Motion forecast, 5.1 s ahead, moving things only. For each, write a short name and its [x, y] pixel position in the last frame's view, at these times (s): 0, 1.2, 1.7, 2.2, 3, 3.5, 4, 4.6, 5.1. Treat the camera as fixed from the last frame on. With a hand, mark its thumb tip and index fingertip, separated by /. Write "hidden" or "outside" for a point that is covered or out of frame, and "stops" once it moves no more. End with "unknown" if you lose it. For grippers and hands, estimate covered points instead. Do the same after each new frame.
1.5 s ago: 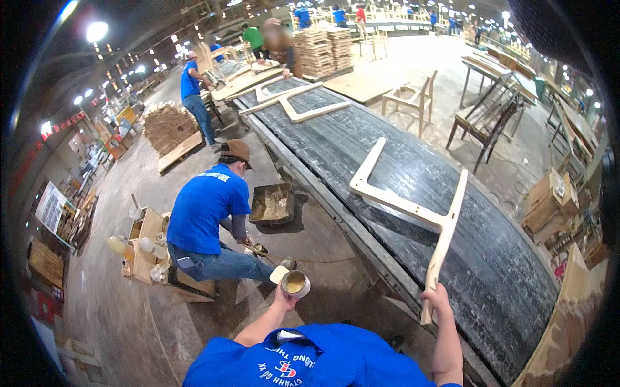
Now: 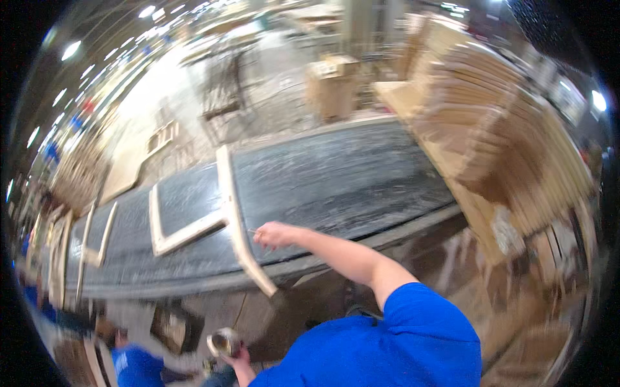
glue cup with flat wooden handle: [224, 342] [310, 290] [324, 284] [328, 245] [328, 283] [339, 277] [348, 278] [368, 240] [357, 226]
thin wooden glue stick: [252, 232] hidden hidden [504, 126] [465, 202] [457, 185] [450, 176] [441, 166] [389, 196]
h-shaped wooden chair side frame: hidden hidden hidden hidden [355, 160] [351, 161] [352, 173] [350, 186] [350, 186]
left hand: [213, 344]/[220, 333] [302, 282]/[306, 270] [312, 287]/[313, 275] [316, 245]/[321, 234] [317, 281]/[321, 270] [329, 277]/[331, 267] [338, 278]/[341, 268] [358, 242]/[363, 233] [347, 229]/[345, 226]
right hand: [255, 238]/[259, 244] [491, 56]/[487, 58] [473, 51]/[472, 56] [518, 101]/[507, 97] [464, 190]/[447, 194] [458, 193]/[445, 191] [446, 200]/[443, 199] [442, 165]/[440, 164] [386, 198]/[385, 201]

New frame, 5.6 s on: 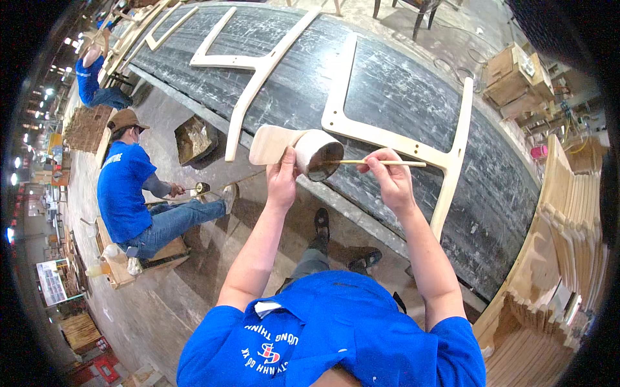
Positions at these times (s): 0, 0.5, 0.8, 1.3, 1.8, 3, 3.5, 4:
glue cup with flat wooden handle: [312, 154] [312, 161] [335, 184] [378, 210] [374, 204] [303, 127] [311, 123] [283, 143]
thin wooden glue stick: [378, 163] [382, 175] [407, 198] [439, 229] [446, 230] [353, 129] [355, 123] [351, 96]
left hand: [286, 150]/[293, 139] [288, 161]/[295, 151] [309, 182]/[319, 170] [356, 206]/[362, 193] [344, 203]/[352, 186] [279, 123]/[289, 116] [289, 121]/[298, 115] [264, 146]/[276, 140]
right hand: [374, 160]/[370, 162] [370, 174]/[366, 174] [396, 197]/[394, 195] [431, 227]/[427, 226] [436, 229]/[429, 228] [361, 123]/[358, 129] [361, 117]/[360, 120] [346, 91]/[350, 98]

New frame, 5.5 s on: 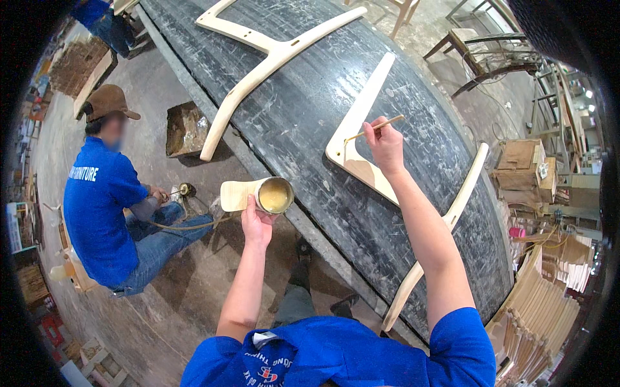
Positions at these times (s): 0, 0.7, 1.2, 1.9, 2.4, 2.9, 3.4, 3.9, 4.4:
glue cup with flat wooden handle: [271, 195] [277, 196] [341, 184] [389, 208] [361, 203] [343, 214] [343, 220] [376, 217] [432, 236]
thin wooden glue stick: [374, 128] [380, 129] [402, 195] [429, 224] [449, 212] [436, 204] [434, 200] [459, 220] [459, 246]
left hand: [249, 196]/[259, 189] [255, 196]/[264, 189] [318, 183]/[324, 171] [372, 201]/[376, 192] [342, 202]/[352, 195] [323, 215]/[331, 206] [325, 222]/[332, 212] [362, 214]/[364, 205] [422, 234]/[423, 220]
right hand: [364, 125]/[371, 130] [378, 133]/[377, 132] [392, 193]/[389, 193] [435, 220]/[432, 225] [444, 208]/[443, 211] [430, 203]/[433, 205] [429, 201]/[431, 200] [452, 223]/[450, 220] [464, 243]/[458, 243]

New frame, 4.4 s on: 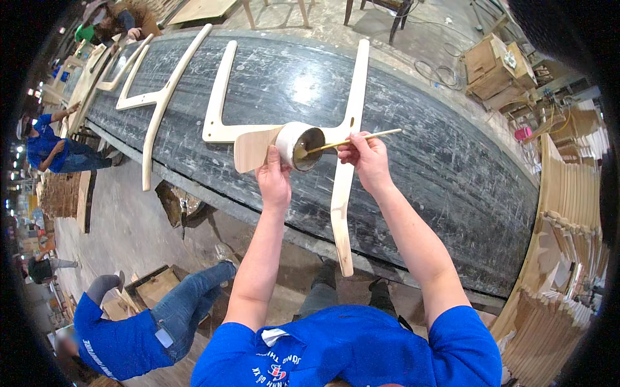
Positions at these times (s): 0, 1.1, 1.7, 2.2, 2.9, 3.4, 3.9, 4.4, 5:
glue cup with flat wooden handle: [295, 146] [325, 141] [305, 178] [305, 185] [351, 219] [488, 283] [507, 301] [446, 320] [412, 321]
thin wooden glue stick: [353, 141] [387, 108] [368, 109] [357, 107] hidden hidden hidden hidden [524, 251]
h-shaped wooden chair side frame: hidden hidden hidden hidden hidden hidden hidden [580, 307] [508, 252]
left hand: [268, 148]/[274, 137] [303, 145]/[316, 139] [287, 183]/[297, 174] [285, 191]/[295, 182] [345, 214]/[352, 204] [492, 279]/[493, 273] [508, 305]/[510, 292] [439, 332]/[444, 317] [402, 333]/[409, 316]
right hand: [356, 133]/[350, 138] [382, 103]/[385, 111] [361, 110]/[369, 112] [350, 109]/[359, 110] [485, 188]/[482, 186] unknown

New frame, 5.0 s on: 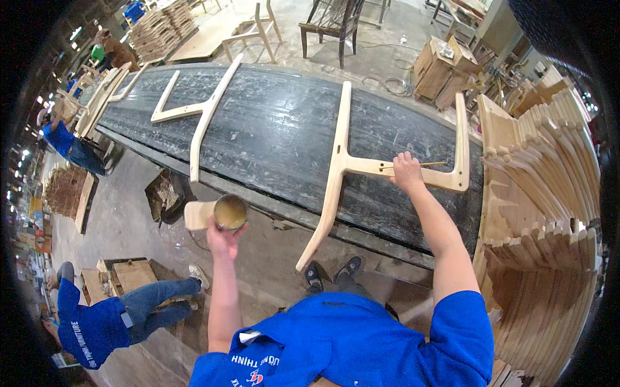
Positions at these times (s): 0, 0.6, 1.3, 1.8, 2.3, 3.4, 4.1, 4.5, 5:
glue cup with flat wooden handle: [227, 213] [328, 142] [193, 210] [217, 184] [222, 177] [327, 150] [352, 129] [354, 133] [365, 138]
thin wooden glue stick: [414, 165] [422, 142] hidden hidden hidden [420, 142] [391, 136] [398, 138] [396, 146]
h-shaped wooden chair side frame: [384, 168] [406, 159] [372, 146] [447, 98] [463, 88] [408, 171] stops
left hand: [211, 216]/[225, 206] [309, 135]/[311, 134] [181, 219]/[186, 207] [203, 197]/[208, 180] [205, 193]/[212, 175] [308, 143]/[314, 144] [336, 124]/[336, 120] [338, 127]/[345, 127] [350, 131]/[358, 134]
right hand: [391, 173]/[398, 161] [427, 138]/[421, 138] [366, 153]/[372, 139] [475, 91]/[469, 89] [481, 70]/[477, 71] [420, 132]/[416, 141] [396, 131]/[390, 137] [404, 137]/[401, 136] [404, 142]/[402, 148]

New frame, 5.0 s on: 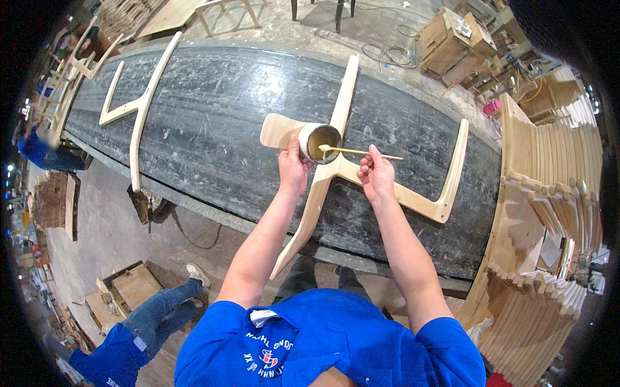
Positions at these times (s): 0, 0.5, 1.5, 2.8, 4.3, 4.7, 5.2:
glue cup with flat wooden handle: [316, 142] [307, 143] [294, 156] [288, 181] [324, 177] [316, 190] [316, 194]
thin wooden glue stick: [361, 152] [362, 150] [365, 133] [346, 133] [406, 170] [390, 172] [390, 168]
left hand: [293, 136]/[306, 135] [281, 139]/[295, 134] [273, 157]/[285, 152] [268, 183]/[279, 179] [303, 178]/[314, 172] [295, 192]/[305, 185] [297, 196]/[304, 189]
right hand: [375, 145]/[370, 155] [365, 143]/[362, 150] [360, 129]/[362, 134] [344, 134]/[341, 132] [403, 165]/[405, 174] [384, 171]/[391, 173] [385, 171]/[389, 170]

